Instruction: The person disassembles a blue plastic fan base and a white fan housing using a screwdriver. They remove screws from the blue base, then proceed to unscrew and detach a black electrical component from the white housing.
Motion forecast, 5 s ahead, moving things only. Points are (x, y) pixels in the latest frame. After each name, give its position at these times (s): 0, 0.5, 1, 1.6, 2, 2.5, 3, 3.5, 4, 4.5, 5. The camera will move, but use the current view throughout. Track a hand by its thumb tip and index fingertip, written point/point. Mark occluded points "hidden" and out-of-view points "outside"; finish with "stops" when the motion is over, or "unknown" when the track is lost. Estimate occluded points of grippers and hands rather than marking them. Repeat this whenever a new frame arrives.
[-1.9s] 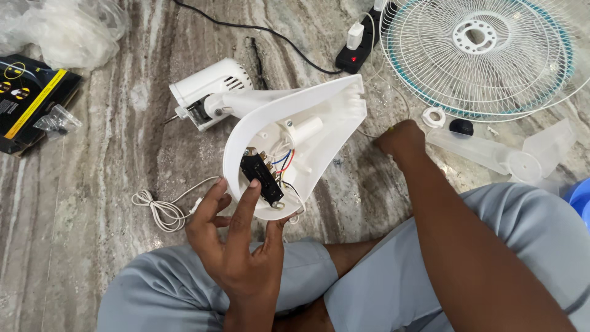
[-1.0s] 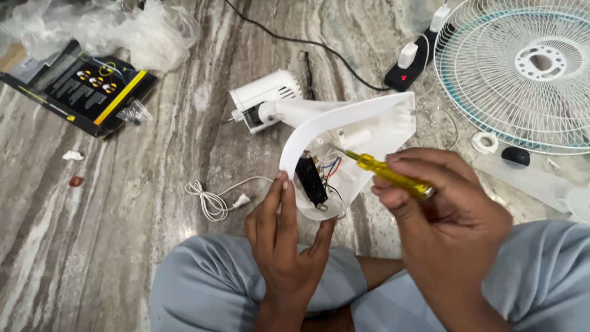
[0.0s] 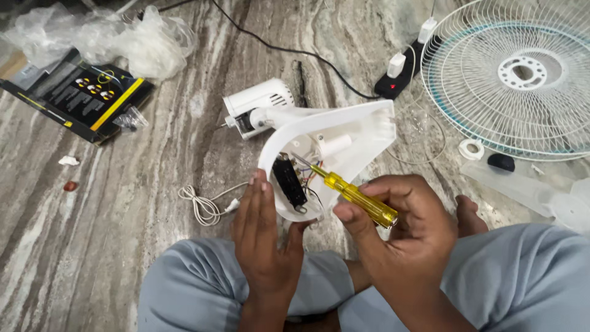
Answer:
yellow screwdriver: (348, 191) (354, 185) (349, 189) (345, 188) (344, 188) (337, 189) (332, 195) (339, 189) (319, 184) (341, 187) (337, 191)
left hand: (307, 213)/(265, 185) (313, 214)/(263, 182) (316, 215)/(266, 180) (317, 212)/(274, 186) (319, 211)/(275, 184) (318, 212)/(276, 185) (307, 211)/(275, 184) (316, 213)/(275, 186) stops
right hand: (346, 205)/(368, 190) (349, 189)/(355, 171) (340, 195)/(347, 177) (330, 188)/(345, 175) (330, 187)/(344, 181) (327, 192)/(345, 180) (315, 196)/(339, 178) (322, 189)/(351, 183) (335, 193)/(332, 197) (323, 196)/(355, 179) (342, 208)/(376, 186)

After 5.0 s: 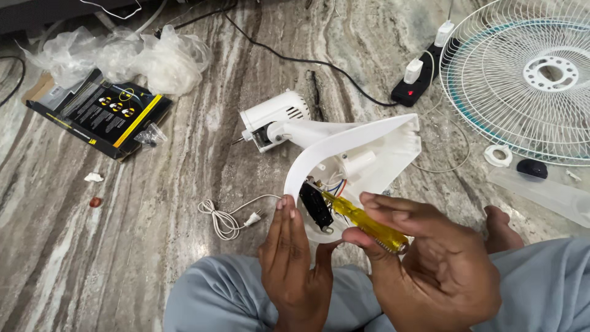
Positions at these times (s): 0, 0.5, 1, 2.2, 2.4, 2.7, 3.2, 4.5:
white fan housing with motor: (340, 160) (341, 162) (340, 161) (338, 161) (340, 161) (337, 166) (328, 166) (331, 170)
yellow screwdriver: (360, 219) (360, 214) (357, 220) (357, 210) (360, 210) (358, 211) (336, 216) (337, 216)
left hand: (333, 235)/(295, 210) (332, 237)/(296, 210) (331, 236)/(296, 209) (333, 235)/(292, 210) (335, 235)/(292, 208) (327, 235)/(284, 209) (309, 237)/(263, 205) (307, 246)/(271, 208)
right hand: (366, 236)/(402, 214) (373, 237)/(374, 210) (355, 235)/(390, 216) (368, 223)/(382, 213) (354, 245)/(384, 213) (380, 225)/(400, 209) (358, 239)/(369, 227) (335, 258)/(361, 225)

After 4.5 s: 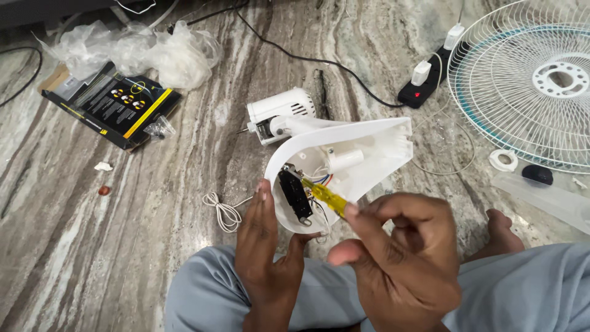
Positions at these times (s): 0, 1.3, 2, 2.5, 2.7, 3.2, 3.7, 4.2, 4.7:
white fan housing with motor: (328, 158) (330, 157) (330, 160) (336, 158) (339, 157) (343, 157) (343, 155) (336, 158) (336, 159)
yellow screwdriver: (327, 196) (330, 202) (313, 203) (369, 198) (360, 209) (354, 203) (375, 199) (494, 146) (458, 166)
left hand: (302, 231)/(268, 191) (314, 228)/(273, 193) (313, 225)/(272, 193) (313, 229)/(282, 194) (321, 231)/(289, 197) (331, 231)/(280, 203) (336, 230)/(282, 203) (324, 227)/(271, 199) (326, 228)/(275, 196)
right hand: (324, 237)/(350, 206) (317, 254)/(347, 215) (333, 228)/(332, 223) (339, 199)/(355, 159) (322, 201)/(326, 186) (316, 184)/(320, 171) (332, 181)/(335, 173) (451, 156)/(445, 150) (445, 187)/(463, 187)

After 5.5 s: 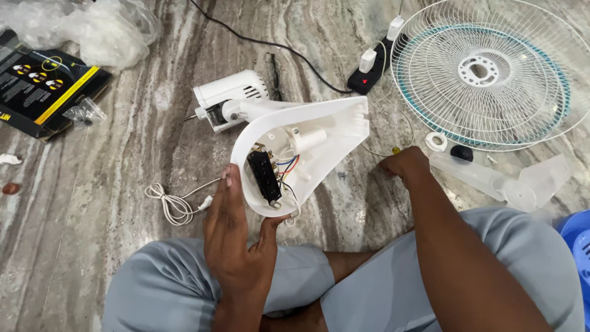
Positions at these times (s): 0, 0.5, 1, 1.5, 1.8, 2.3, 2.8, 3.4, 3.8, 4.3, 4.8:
yellow screwdriver: (396, 151) (392, 148) (391, 150) (393, 150) (405, 136) (463, 114) (327, 157) (291, 187) (288, 187) (307, 172) (340, 165)
black switch block with white buttons: (264, 176) (264, 176) (264, 176) (264, 176) (264, 176) (264, 176) (264, 176) (265, 166) (264, 167) (270, 163) (287, 168)
left hand: (281, 209)/(229, 174) (282, 207)/(230, 173) (283, 206)/(230, 173) (282, 206)/(231, 173) (282, 209)/(229, 174) (288, 208)/(237, 174) (280, 203)/(234, 172) (267, 203)/(238, 170) (264, 199)/(239, 171) (272, 206)/(237, 172) (280, 206)/(235, 172)
right hand: (379, 164)/(390, 171) (386, 157)/(400, 162) (382, 164)/(399, 165) (383, 163)/(401, 163) (395, 140)/(408, 141) (431, 92)/(432, 91) (291, 157)/(288, 145) (256, 185)/(284, 167) (261, 190)/(283, 168) (273, 184)/(287, 161) (297, 194)/(301, 170)

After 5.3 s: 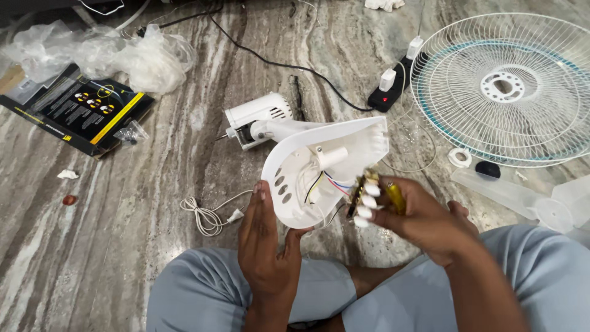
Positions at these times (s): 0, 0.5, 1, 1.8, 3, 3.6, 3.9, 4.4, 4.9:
white fan housing with motor: (314, 157) (316, 156) (315, 158) (312, 155) (315, 154) (311, 142) (310, 138) stops
yellow screwdriver: (395, 198) (386, 210) (390, 211) (384, 158) (369, 160) (378, 155) (379, 147) (358, 132) (353, 131)
black switch block with white buttons: (363, 198) (354, 205) (365, 186) stops
left hand: (303, 222)/(264, 192) (305, 219)/(264, 190) (306, 219)/(264, 190) (304, 220)/(262, 191) (300, 219)/(261, 191) (299, 205)/(254, 178) (297, 202)/(251, 170) (300, 196)/(244, 164) (300, 197)/(250, 168)
right hand: (367, 219)/(361, 198) (363, 228)/(353, 205) (376, 207)/(372, 197) (387, 156)/(406, 141) (371, 167)/(384, 148) (378, 166)/(396, 152) (376, 157)/(393, 141) (357, 142)/(373, 127) (357, 140)/(372, 130)

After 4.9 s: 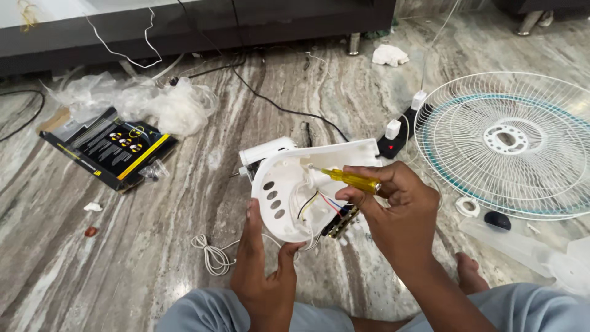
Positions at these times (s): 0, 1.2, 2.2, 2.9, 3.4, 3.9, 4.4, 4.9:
yellow screwdriver: (346, 178) (353, 172) (350, 174) (344, 170) (344, 169) (347, 170) (339, 173) (338, 168)
left hand: (297, 237)/(251, 208) (302, 236)/(254, 206) (302, 235)/(255, 205) (309, 238)/(268, 208) (307, 238)/(264, 207) stops
right hand: (349, 187)/(363, 178) (352, 178)/(370, 171) (349, 180)/(362, 168) (338, 171)/(348, 148) (343, 173)/(356, 161) (351, 171)/(348, 150) (342, 176)/(358, 159) (343, 183)/(348, 154)

